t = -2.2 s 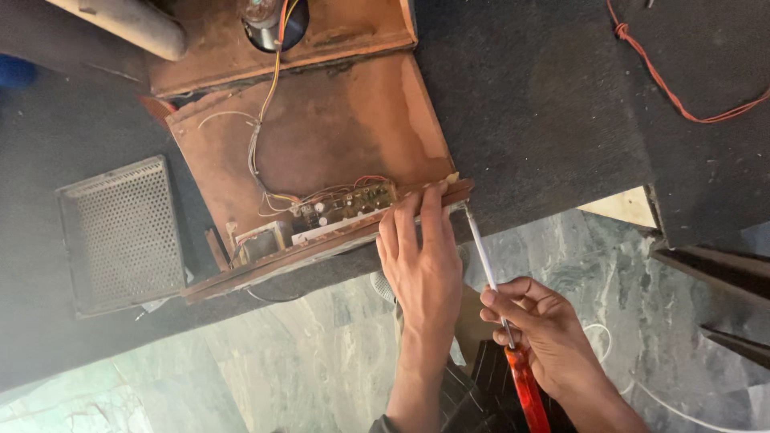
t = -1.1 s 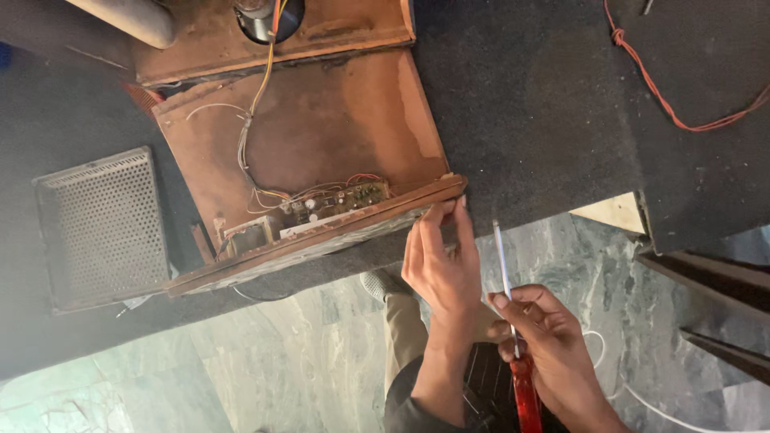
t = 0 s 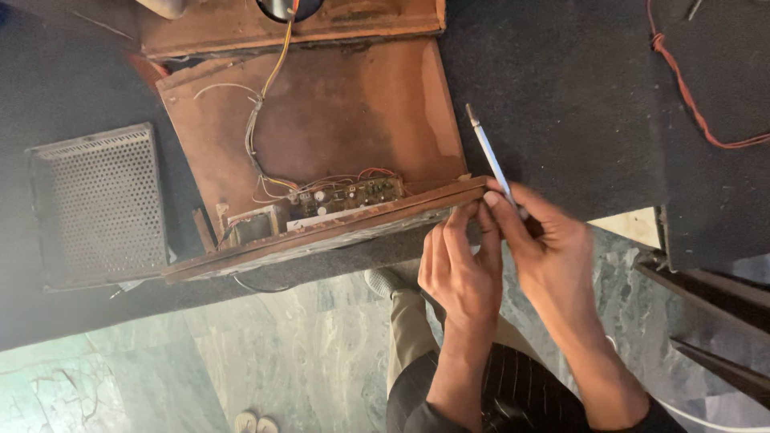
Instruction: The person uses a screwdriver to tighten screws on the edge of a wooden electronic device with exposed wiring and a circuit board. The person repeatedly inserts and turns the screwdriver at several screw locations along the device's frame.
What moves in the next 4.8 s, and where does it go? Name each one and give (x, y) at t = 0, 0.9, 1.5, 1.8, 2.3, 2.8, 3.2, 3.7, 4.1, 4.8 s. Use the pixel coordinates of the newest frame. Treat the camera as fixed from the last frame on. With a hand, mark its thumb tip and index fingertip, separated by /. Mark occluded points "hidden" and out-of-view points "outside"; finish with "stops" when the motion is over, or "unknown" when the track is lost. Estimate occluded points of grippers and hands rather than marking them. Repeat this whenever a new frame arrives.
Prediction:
red-handled screwdriver: (510, 200) (504, 187) (510, 193) (517, 197) (530, 198) (538, 207) (569, 227) (568, 232) (562, 228) (559, 229)
left hand: (479, 204)/(466, 202) (471, 197)/(463, 190) (476, 195)/(463, 198) (472, 207)/(474, 208) (483, 206)/(485, 209) (462, 214)/(495, 206) (486, 206)/(487, 209) (478, 204)/(491, 217) stops
right hand: (496, 204)/(494, 181) (482, 191)/(480, 166) (484, 194)/(481, 169) (486, 199)/(481, 175) (502, 195)/(492, 177) (512, 205)/(500, 181) (534, 224)/(525, 207) (531, 217)/(518, 205) (522, 217)/(513, 207) (519, 219)/(509, 209)

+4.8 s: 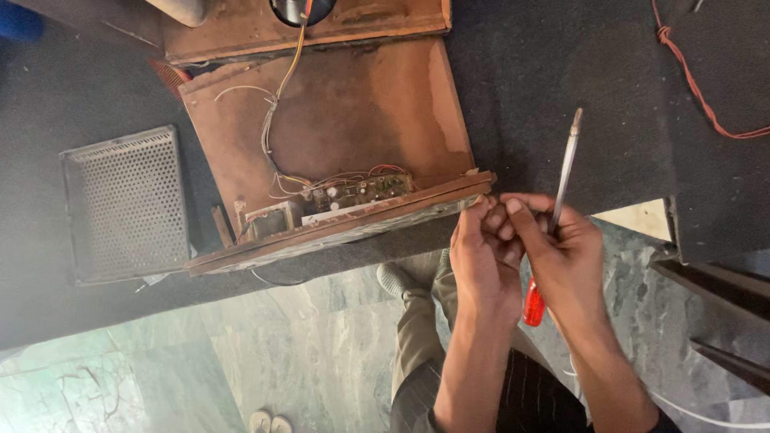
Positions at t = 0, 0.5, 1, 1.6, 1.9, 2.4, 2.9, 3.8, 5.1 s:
red-handled screwdriver: (555, 218) (568, 230) (464, 273) (283, 312) (268, 308) (288, 304) (303, 328) (307, 307) (306, 305)
small dark screw: hidden hidden (419, 242) (224, 281) (223, 265) (234, 251) stops
left hand: (478, 199)/(489, 208) (478, 211)/(495, 222) (415, 254)/(423, 257) (228, 291)/(228, 290) (224, 265)/(218, 267) (237, 286)/(236, 281) (271, 291)/(284, 281) (289, 272)/(294, 270) (287, 266)/(296, 269)
right hand: (515, 209)/(507, 198) (532, 219)/(519, 216) (431, 260)/(425, 248) (262, 309)/(264, 298) (250, 305)/(253, 298) (271, 305)/(273, 302) (315, 304)/(309, 307) (320, 299)/(310, 315) (318, 295)/(308, 301)

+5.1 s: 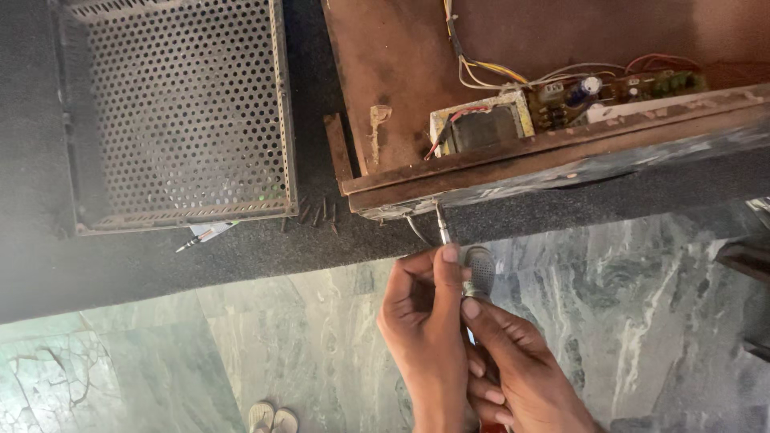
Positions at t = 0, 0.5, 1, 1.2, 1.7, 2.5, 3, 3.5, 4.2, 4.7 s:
red-handled screwdriver: (468, 325) (469, 337) (465, 341) (463, 336) (473, 354) (481, 367) (493, 365) (493, 354) (494, 353) (512, 342)
left hand: (448, 255)/(453, 261) (442, 251)/(460, 259) (439, 254)/(455, 262) (444, 249)/(453, 261) (453, 243)/(461, 253) (417, 201)/(392, 151) (407, 216)/(390, 178) (410, 220)/(399, 188) (414, 208)/(399, 175) (413, 210)/(397, 181)
right hand: (476, 306)/(448, 315) (475, 311)/(451, 328) (470, 312)/(439, 319) (473, 308)/(449, 330) (490, 336)/(458, 343) (493, 396)/outside (492, 380)/(494, 422) (480, 375)/(488, 375) (497, 382)/(489, 407) (497, 358)/(506, 349)

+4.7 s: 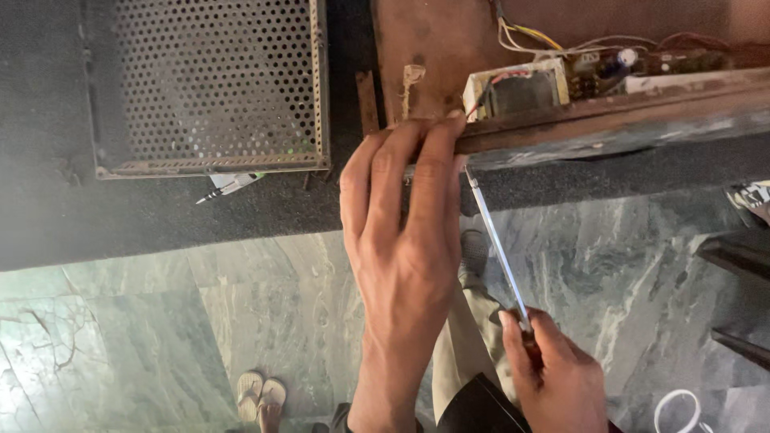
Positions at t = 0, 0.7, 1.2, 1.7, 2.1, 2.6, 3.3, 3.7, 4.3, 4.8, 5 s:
red-handled screwdriver: (523, 315) (508, 325) (513, 329) (518, 331) (506, 323) (507, 321) (491, 332) (511, 331) (520, 331) (520, 334) (528, 335)
right hand: (508, 330)/(517, 322) (503, 354)/(504, 317) (515, 355)/(491, 332) (529, 344)/(522, 377) (508, 333)/(483, 353) (504, 347)/(482, 335) (512, 359)/(460, 359) (506, 360)/(504, 323) (561, 385)/(514, 360) (515, 374)/(538, 338) (521, 377)/(540, 337)

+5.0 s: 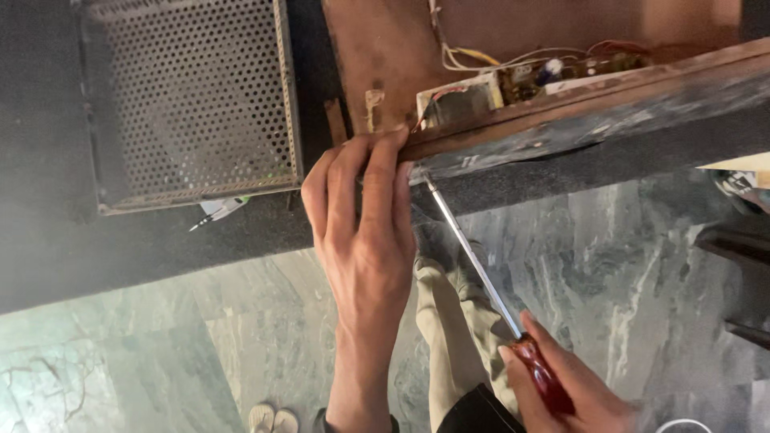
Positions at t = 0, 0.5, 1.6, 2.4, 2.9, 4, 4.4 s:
red-handled screwdriver: (508, 319) (494, 317) (489, 322) (500, 307) (492, 320) (487, 328) (487, 348)
right hand: (505, 359)/(518, 318) (533, 360)/(496, 354) (491, 362)/(502, 347) (509, 348)/(526, 321) (534, 357)/(500, 371) (527, 361)/(497, 359) (513, 379)/(485, 369)

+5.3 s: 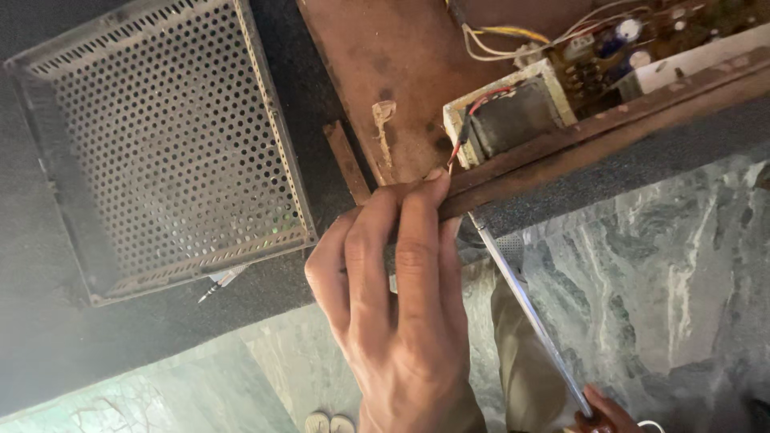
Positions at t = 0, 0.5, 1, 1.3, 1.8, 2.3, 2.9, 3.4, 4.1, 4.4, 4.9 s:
red-handled screwdriver: (558, 361) (556, 364) (543, 365) (536, 366) (543, 368) (535, 348) (535, 344) (547, 348) (547, 340) (547, 336) (537, 340)
left hand: (450, 220)/(423, 188) (455, 216)/(435, 181) (447, 226)/(438, 180) (437, 231)/(434, 177) (433, 237)/(433, 174) (437, 233)/(444, 170) (436, 228)/(441, 164) (446, 229)/(456, 164) (441, 231)/(451, 168) (436, 225)/(441, 166) (439, 219)/(446, 162)

